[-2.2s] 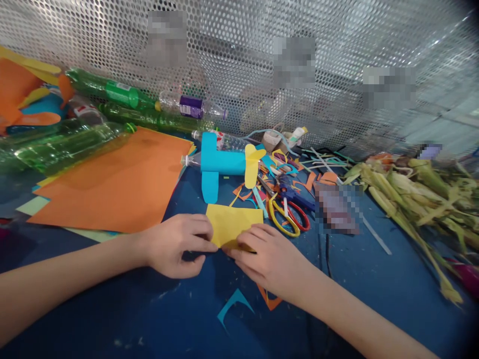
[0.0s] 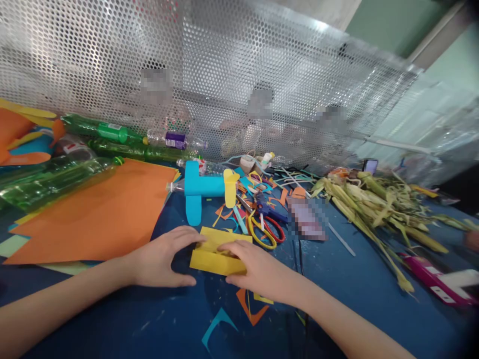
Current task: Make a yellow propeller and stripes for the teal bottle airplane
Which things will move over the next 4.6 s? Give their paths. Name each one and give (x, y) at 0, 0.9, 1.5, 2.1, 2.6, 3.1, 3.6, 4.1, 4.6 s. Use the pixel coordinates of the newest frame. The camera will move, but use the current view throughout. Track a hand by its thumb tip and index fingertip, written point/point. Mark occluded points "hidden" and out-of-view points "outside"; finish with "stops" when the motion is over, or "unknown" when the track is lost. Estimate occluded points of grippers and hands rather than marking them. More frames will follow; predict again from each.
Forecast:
yellow paper sheet: (219, 251) (218, 234) (212, 231) (212, 229) (212, 227) (212, 227) (211, 226) (200, 191) (192, 181)
red and yellow scissors: (260, 225) (260, 225) (260, 225) (261, 225) (268, 226) (285, 204) (282, 198) (261, 222) (247, 240)
left hand: (192, 281)/(207, 240) (215, 229)/(215, 230) (205, 225)/(211, 223) (205, 223)/(210, 219) (204, 222)/(209, 218) (205, 222)/(210, 218) (204, 221)/(209, 219) (190, 190)/(197, 187) (180, 183)/(188, 176)
right hand: (229, 279)/(220, 255) (240, 223)/(246, 226) (275, 218)/(273, 209) (263, 232)/(270, 231) (267, 230)/(279, 240) (279, 218)/(283, 223) (288, 191)/(274, 213) (259, 221)/(239, 231) (244, 250)/(232, 248)

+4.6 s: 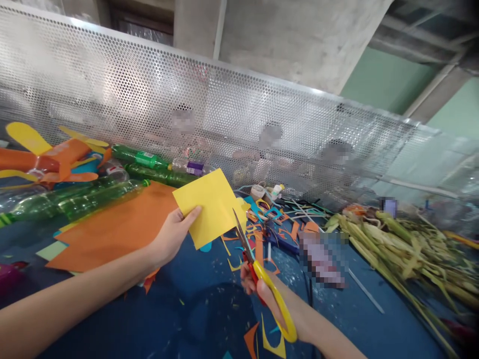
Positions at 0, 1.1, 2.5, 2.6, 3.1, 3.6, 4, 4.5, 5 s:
right hand: (255, 280)/(242, 279) (256, 283)/(242, 278) (259, 283)/(241, 276) (259, 286)/(240, 277) (259, 285)/(242, 279) (256, 286)/(244, 287) (256, 283)/(250, 292) (256, 276)/(257, 293) (255, 277)/(257, 291)

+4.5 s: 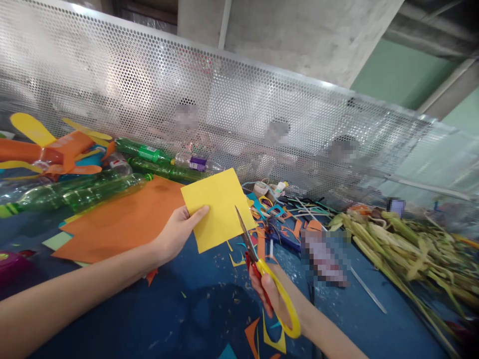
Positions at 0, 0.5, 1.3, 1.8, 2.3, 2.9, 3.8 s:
yellow paper sheet: (218, 208) (217, 208) (217, 211) (223, 219) (223, 223) (217, 214) (219, 212)
left hand: (209, 209)/(216, 204) (208, 208)/(215, 204) (209, 209)/(215, 205) (215, 216)/(221, 211) (218, 220)/(222, 216) (212, 214)/(214, 213) (213, 210)/(217, 208)
right hand: (258, 272)/(258, 289) (257, 274)/(258, 287) (257, 271)/(257, 292) (260, 275)/(248, 289) unknown

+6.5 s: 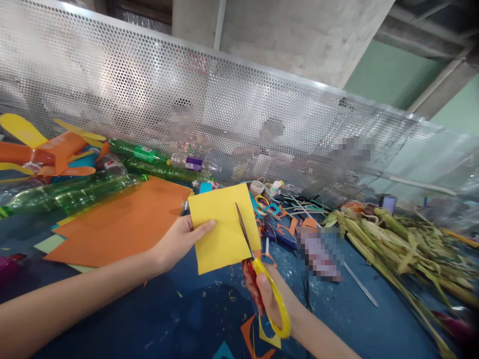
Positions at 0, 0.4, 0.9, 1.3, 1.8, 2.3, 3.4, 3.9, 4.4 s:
yellow paper sheet: (223, 227) (221, 228) (219, 229) (224, 241) (222, 240) (220, 248) stops
left hand: (217, 223)/(222, 218) (216, 222)/(221, 218) (216, 223)/(222, 221) (221, 232)/(227, 230) (218, 232)/(225, 226) (219, 231)/(224, 228) (222, 234)/(226, 236) (221, 233)/(225, 233) (220, 232)/(225, 232)

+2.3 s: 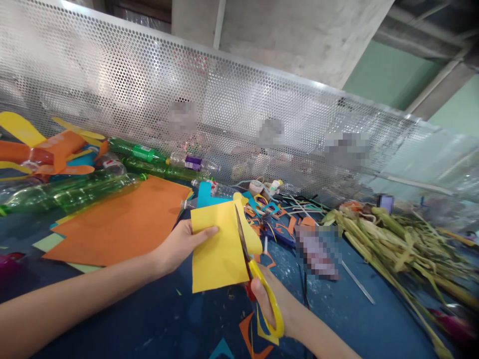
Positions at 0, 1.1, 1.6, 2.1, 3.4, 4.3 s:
yellow paper sheet: (219, 246) (221, 251) (220, 250) (221, 249) (219, 253) (153, 211)
red and yellow scissors: (252, 267) hidden hidden hidden (250, 264) (263, 265)
left hand: (218, 229)/(223, 227) (221, 232)/(224, 234) (220, 231)/(224, 231) (219, 230)/(224, 230) (221, 236)/(224, 236) (158, 197)/(164, 184)

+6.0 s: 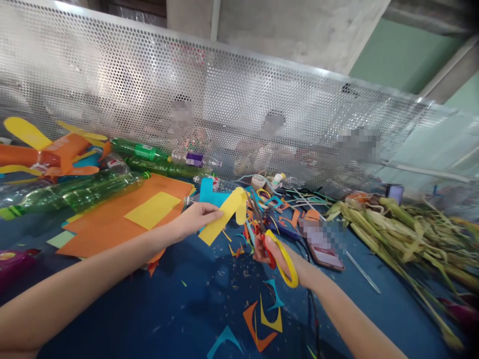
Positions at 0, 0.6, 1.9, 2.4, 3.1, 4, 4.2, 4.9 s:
red and yellow scissors: (267, 239) (258, 249) (253, 250) (249, 249) (257, 289) stops
teal bottle airplane: (216, 198) (216, 198) (216, 198) (216, 198) (216, 198) (220, 202) (220, 202) (248, 242)
yellow paper strip: (220, 219) (222, 223) (221, 223) (216, 227) (215, 230) (246, 235) (246, 235) (281, 225)
left hand: (225, 214)/(224, 223) (227, 219)/(216, 228) (226, 218)/(216, 228) (224, 220)/(218, 229) (217, 226)/(219, 223) (204, 204)/(199, 189) (206, 205)/(203, 192) (221, 254)/(220, 221)
right hand: (263, 236)/(255, 250) (253, 254)/(253, 263) (246, 254)/(261, 268) (242, 251)/(258, 267) (255, 249)/(252, 250) (263, 232)/(263, 230) (263, 233)/(262, 231) (290, 220)/(288, 222)

